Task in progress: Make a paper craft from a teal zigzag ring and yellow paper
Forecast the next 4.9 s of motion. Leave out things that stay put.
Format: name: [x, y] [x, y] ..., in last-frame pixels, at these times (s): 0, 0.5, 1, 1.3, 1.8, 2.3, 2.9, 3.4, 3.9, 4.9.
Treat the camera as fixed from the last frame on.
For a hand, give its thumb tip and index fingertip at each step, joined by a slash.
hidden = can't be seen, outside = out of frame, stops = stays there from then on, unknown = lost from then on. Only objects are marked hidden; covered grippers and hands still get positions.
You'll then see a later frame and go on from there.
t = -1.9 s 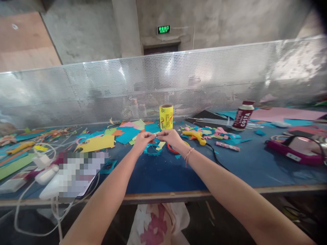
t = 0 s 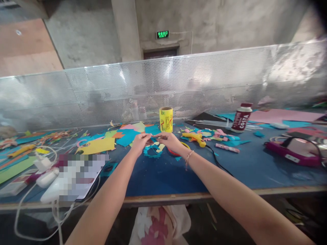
right hand: [157, 140]/[153, 138] [158, 137]/[159, 137] [158, 138]/[163, 138] [159, 136]/[158, 135] [161, 136]/[157, 136] [157, 138]/[156, 135] [156, 138]/[156, 137] [157, 138]/[157, 139] [162, 137]/[162, 138] [156, 142]/[153, 136]

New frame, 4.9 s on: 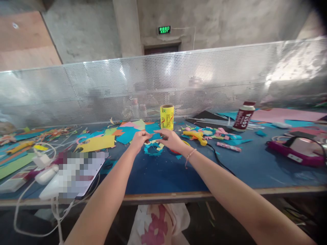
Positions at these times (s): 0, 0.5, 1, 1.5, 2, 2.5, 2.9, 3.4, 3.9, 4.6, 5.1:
left hand: [154, 135]/[151, 139] [157, 134]/[156, 134] [157, 139]/[156, 135] [155, 137]/[154, 131] [155, 136]/[155, 134] [151, 138]/[156, 136] [154, 133]/[155, 132] [157, 135]/[155, 134] [157, 135]/[155, 135] [153, 134]/[152, 135] [155, 136]/[154, 136]
right hand: [157, 140]/[153, 134] [157, 136]/[154, 135] [160, 133]/[158, 132] [159, 135]/[159, 133] [160, 136]/[157, 133] [159, 133]/[158, 134] [157, 133]/[158, 133] [157, 134]/[157, 135] [158, 135]/[157, 136] [166, 133]/[164, 135] [158, 136]/[158, 138]

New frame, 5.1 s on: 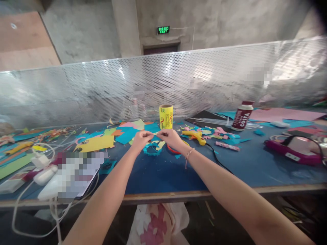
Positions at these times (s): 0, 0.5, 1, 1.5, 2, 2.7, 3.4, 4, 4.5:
right hand: [157, 135]/[157, 138] [158, 134]/[156, 131] [157, 136]/[153, 135] [158, 135]/[156, 134] [157, 135]/[158, 135] [156, 137]/[157, 137] [159, 135]/[158, 133] [160, 138]/[151, 135] [157, 136]/[161, 140]

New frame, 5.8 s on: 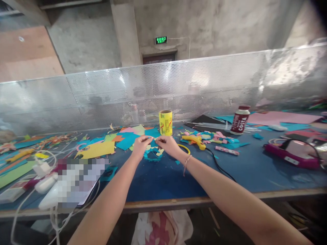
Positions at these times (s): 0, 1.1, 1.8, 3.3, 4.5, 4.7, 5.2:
right hand: [156, 141]/[156, 145] [158, 139]/[156, 139] [156, 139]/[156, 139] [157, 143]/[154, 139] [158, 140]/[158, 137] stops

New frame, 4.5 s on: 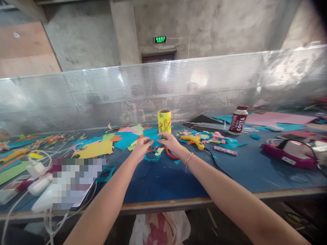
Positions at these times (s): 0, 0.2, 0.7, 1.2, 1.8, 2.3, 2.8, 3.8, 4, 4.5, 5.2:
small teal paper cutout: [155, 140] [155, 140] [154, 140] [154, 140] [152, 140] [154, 140] [153, 141] [149, 141] [149, 141] [152, 137] [153, 136]
left hand: [156, 140]/[151, 142] [155, 140]/[151, 141] [154, 142]/[151, 138] [156, 142]/[154, 143] [151, 137]/[151, 140] [154, 138]/[154, 139] [153, 138]/[150, 142] [147, 135]/[146, 140] [146, 134]/[145, 140] [149, 135]/[147, 137] [151, 137]/[148, 137]
right hand: [157, 140]/[157, 137] [158, 141]/[155, 137] [158, 141]/[156, 139] [159, 140]/[156, 133] [159, 142]/[151, 141] [156, 140]/[156, 142] [156, 141]/[156, 143] [154, 143]/[154, 144] [153, 143]/[153, 144] [157, 140]/[155, 134] [158, 138]/[156, 133]

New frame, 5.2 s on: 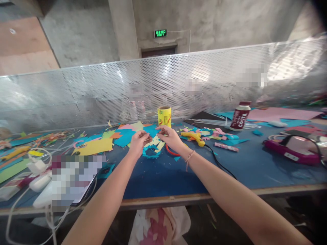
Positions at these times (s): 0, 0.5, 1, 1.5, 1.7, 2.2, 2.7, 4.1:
left hand: [151, 134]/[147, 134] [153, 134]/[151, 134] [156, 138]/[153, 136] [151, 135]/[148, 134] stops

